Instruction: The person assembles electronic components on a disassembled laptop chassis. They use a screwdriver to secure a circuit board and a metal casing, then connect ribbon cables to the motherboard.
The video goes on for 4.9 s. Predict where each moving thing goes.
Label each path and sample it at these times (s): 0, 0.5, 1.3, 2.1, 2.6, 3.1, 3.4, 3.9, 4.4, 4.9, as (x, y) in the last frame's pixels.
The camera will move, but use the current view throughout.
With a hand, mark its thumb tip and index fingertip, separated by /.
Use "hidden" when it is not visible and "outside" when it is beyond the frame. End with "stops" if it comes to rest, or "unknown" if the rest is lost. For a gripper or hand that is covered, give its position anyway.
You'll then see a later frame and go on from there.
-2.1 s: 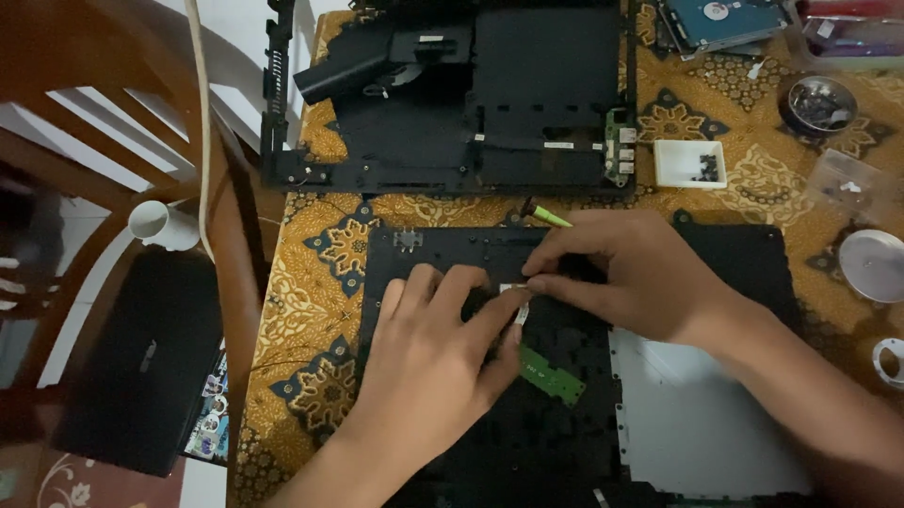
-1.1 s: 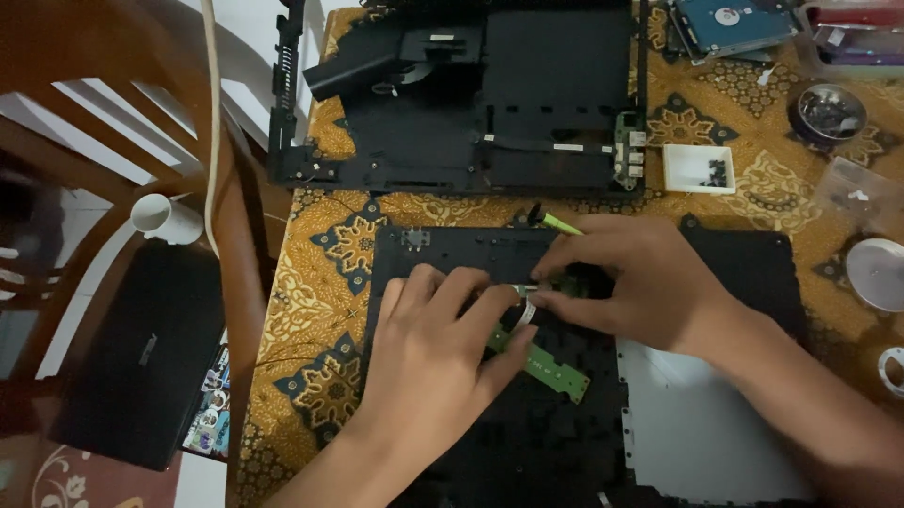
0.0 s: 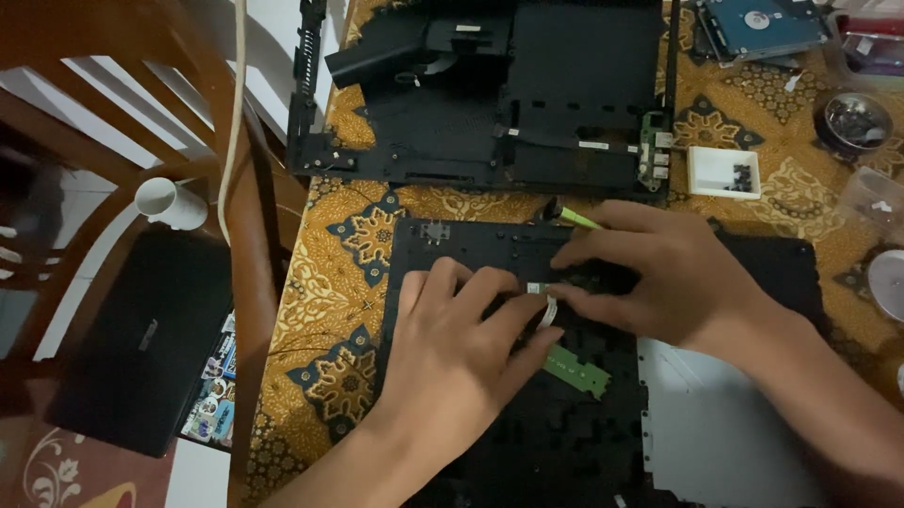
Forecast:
green precision screwdriver: (585, 222) (609, 247) (602, 280) (612, 277) (606, 267) (603, 270) (602, 269) (592, 279) (604, 256) (621, 257)
left hand: (556, 332)/(544, 298) (555, 330)/(538, 294) (553, 338)/(546, 317) (555, 342)/(550, 320) (548, 349)/(554, 315) (570, 374)/(558, 316) (575, 389)/(558, 312) (574, 386)/(551, 319) (569, 375)/(543, 325) (534, 375)/(532, 330)
right hand: (562, 292)/(557, 264) (587, 300)/(566, 297) (597, 317)/(556, 297) (599, 317)/(563, 293) (594, 311)/(563, 284) (594, 311)/(560, 286) (593, 310)/(556, 286) (600, 319)/(559, 289) (598, 300)/(572, 279) (614, 335)/(591, 303)

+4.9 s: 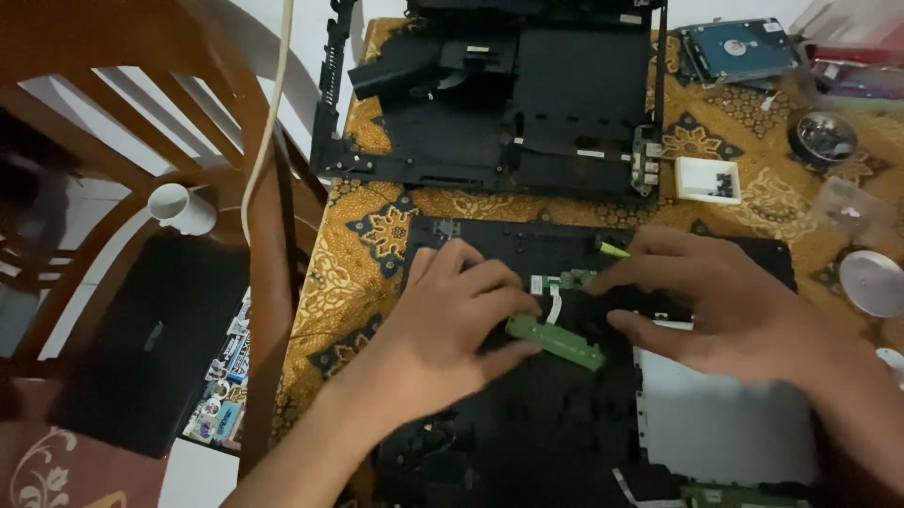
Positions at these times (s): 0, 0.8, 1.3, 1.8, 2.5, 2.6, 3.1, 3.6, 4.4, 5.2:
green precision screwdriver: (617, 251) (662, 228) (669, 211) (696, 214) (682, 232) (682, 230) (695, 235) (685, 238) outside outside
long green circuit board with white ribbon cable: (557, 341) (586, 271) (588, 249) (578, 241) (582, 233) (581, 236) (581, 243) (612, 250) (612, 249) (618, 245)
left hand: (540, 352)/(538, 312) (549, 262)/(545, 267) (539, 240)/(530, 238) (523, 254)/(525, 224) (529, 252)/(520, 218) (527, 254)/(520, 228) (535, 261)/(543, 235) (567, 272)/(571, 258) (578, 294)/(585, 258) (575, 294)/(589, 255)
right hand: (612, 322)/(590, 294) (634, 283)/(625, 264) (634, 269)/(624, 224) (659, 267)/(655, 246) (635, 274)/(628, 230) (638, 275)/(628, 234) (651, 275)/(639, 246) (658, 283)/(638, 247) outside (875, 332)/(900, 250)

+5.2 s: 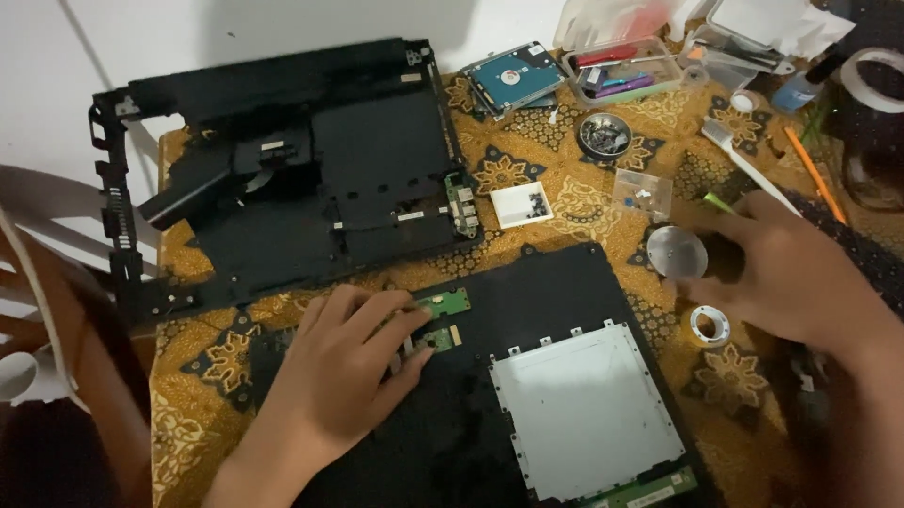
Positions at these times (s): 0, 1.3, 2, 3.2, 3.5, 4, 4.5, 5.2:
green precision screwdriver: (722, 206) (569, 244) (545, 266) (550, 306) (557, 311) (498, 242) (486, 250) (476, 253)
long green circuit board with white ribbon cable: (438, 305) (405, 314) (405, 314) (396, 326) (396, 326) (396, 326) (425, 315) (412, 319)
shallow round silver lid: (677, 253) (525, 296) stops
left hand: (425, 356)/(427, 314) (386, 325)/(383, 299) (390, 326)/(386, 300) (468, 385)/(466, 362) (457, 375)/(461, 359) (455, 308)/(455, 291) (438, 307)/(455, 287) (436, 322)/(424, 296)
right hand: (684, 288)/(681, 212) (567, 244)/(564, 229) (541, 271)/(537, 250) (548, 319)/(552, 295) (551, 334)/(592, 263) (479, 286)/(478, 188) (483, 287)/(464, 198) (485, 290)/(447, 202)

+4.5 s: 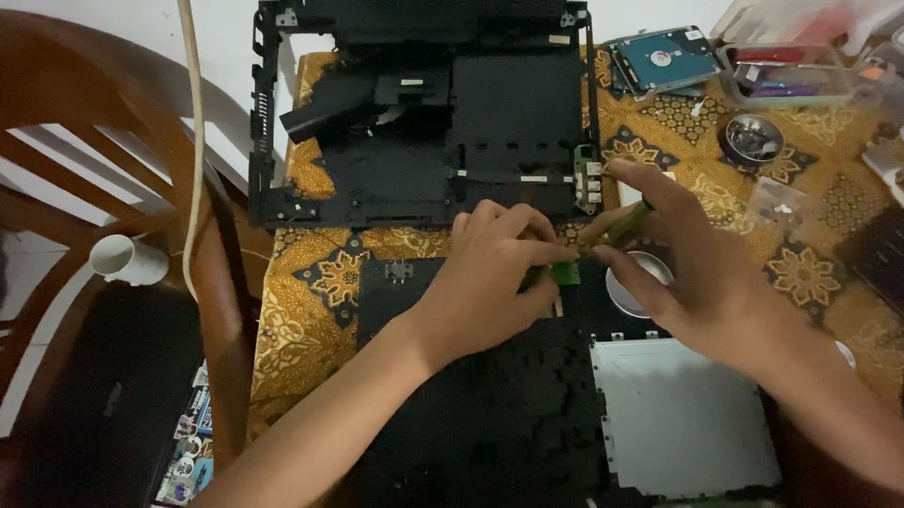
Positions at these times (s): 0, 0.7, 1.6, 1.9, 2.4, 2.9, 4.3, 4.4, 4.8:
green precision screwdriver: (624, 224) (613, 225) (614, 228) (614, 229) (603, 235) (604, 227) (715, 267) (713, 266) (723, 264)
long green circuit board with white ribbon cable: (557, 272) (538, 274) (540, 271) (536, 270) (533, 271) (532, 273) (555, 278) stops
left hand: (552, 273)/(572, 257) (547, 287)/(539, 259) (547, 284)/(535, 265) (547, 285)/(535, 264) (545, 286)/(537, 264) (543, 286)/(538, 261) (547, 274)/(539, 245) (545, 277)/(542, 249) (575, 316)/(580, 279)
right hand: (610, 262)/(614, 167) (611, 265)/(596, 168) (579, 260)/(588, 220) (577, 258)/(594, 211) (588, 267)/(578, 197) (592, 267)/(595, 189) (678, 300)/(732, 194) (676, 301)/(729, 193) (677, 296)/(756, 183)

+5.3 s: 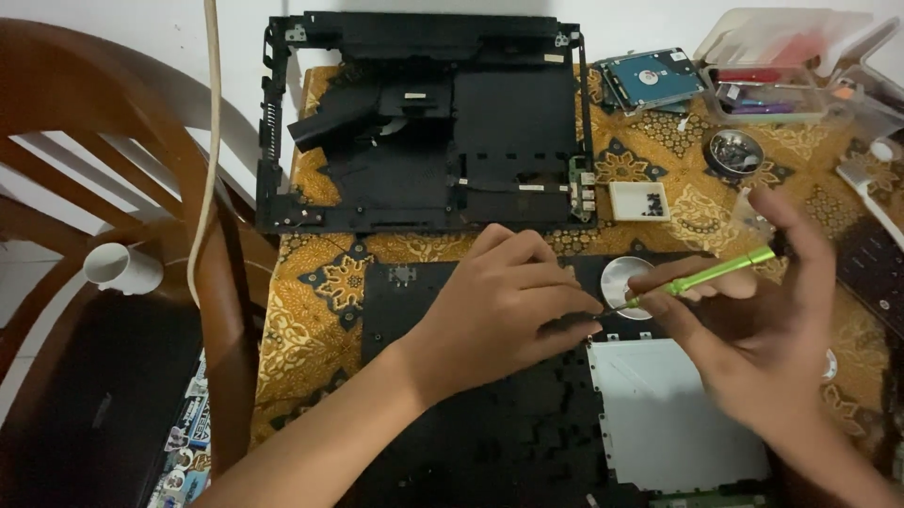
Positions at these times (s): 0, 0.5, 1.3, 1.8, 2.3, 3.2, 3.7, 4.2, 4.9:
green precision screwdriver: (699, 278) (680, 282) (498, 243) (496, 244) (487, 252) (493, 249) (494, 252) (487, 242) (502, 251)
long green circuit board with white ribbon cable: (557, 270) (557, 270) (509, 282) (507, 282) (499, 285) (493, 289) (502, 285) (475, 290) (474, 290)
left hand: (598, 331)/(596, 308) (580, 316)/(570, 301) (444, 298)/(475, 279) (429, 293)/(467, 276) (425, 283)/(462, 278) (427, 280)/(463, 281) (425, 279)/(466, 281) (423, 282)/(465, 280) (426, 290)/(471, 282)
right hand: (652, 308)/(746, 194) (629, 311)/(722, 212) (497, 280)/(483, 185) (497, 286)/(482, 190) (492, 288)/(455, 208) (483, 287)/(465, 224) (488, 291)/(465, 224) (487, 282)/(461, 232) (491, 279)/(473, 249)

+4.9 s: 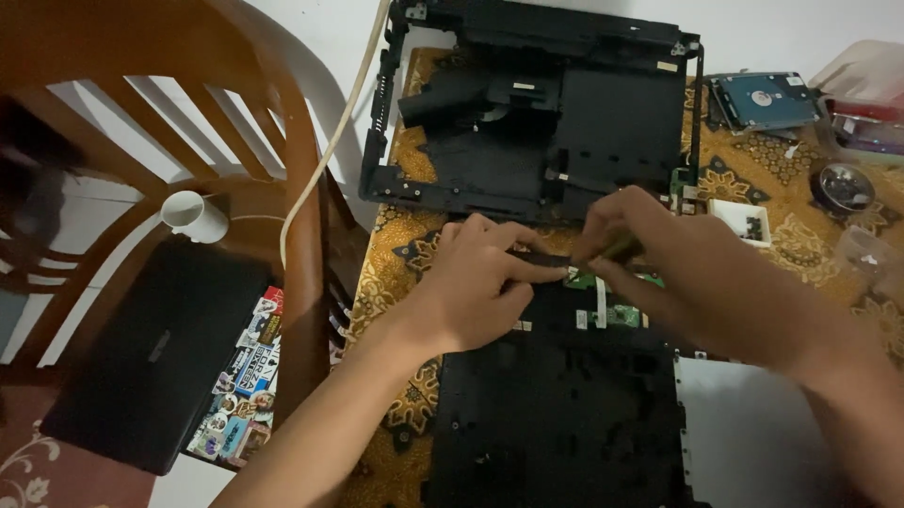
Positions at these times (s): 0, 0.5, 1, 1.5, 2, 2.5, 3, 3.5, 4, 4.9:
green precision screwdriver: (616, 248) (611, 252) hidden hidden hidden hidden hidden hidden hidden (766, 370)
long green circuit board with white ribbon cable: (599, 281) (600, 282) (584, 284) (604, 285) (574, 285) hidden hidden hidden hidden (625, 276)
left hand: (525, 276)/(566, 276) (526, 276)/(565, 270) (521, 272)/(561, 272) (518, 272)/(558, 273) (515, 271)/(561, 276) (512, 269)/(562, 279) (510, 270)/(558, 279) (511, 270)/(563, 280) (515, 271)/(565, 276) (546, 302)/(576, 269)
right hand: (599, 274)/(585, 242) (597, 280)/(580, 239) (590, 277)/(601, 273) (614, 271)/(613, 277) (612, 266)/(611, 274) (606, 257)/(618, 276) (618, 258)/(608, 280) (594, 269)/(620, 280) (610, 272)/(625, 290) (744, 370)/(735, 347)

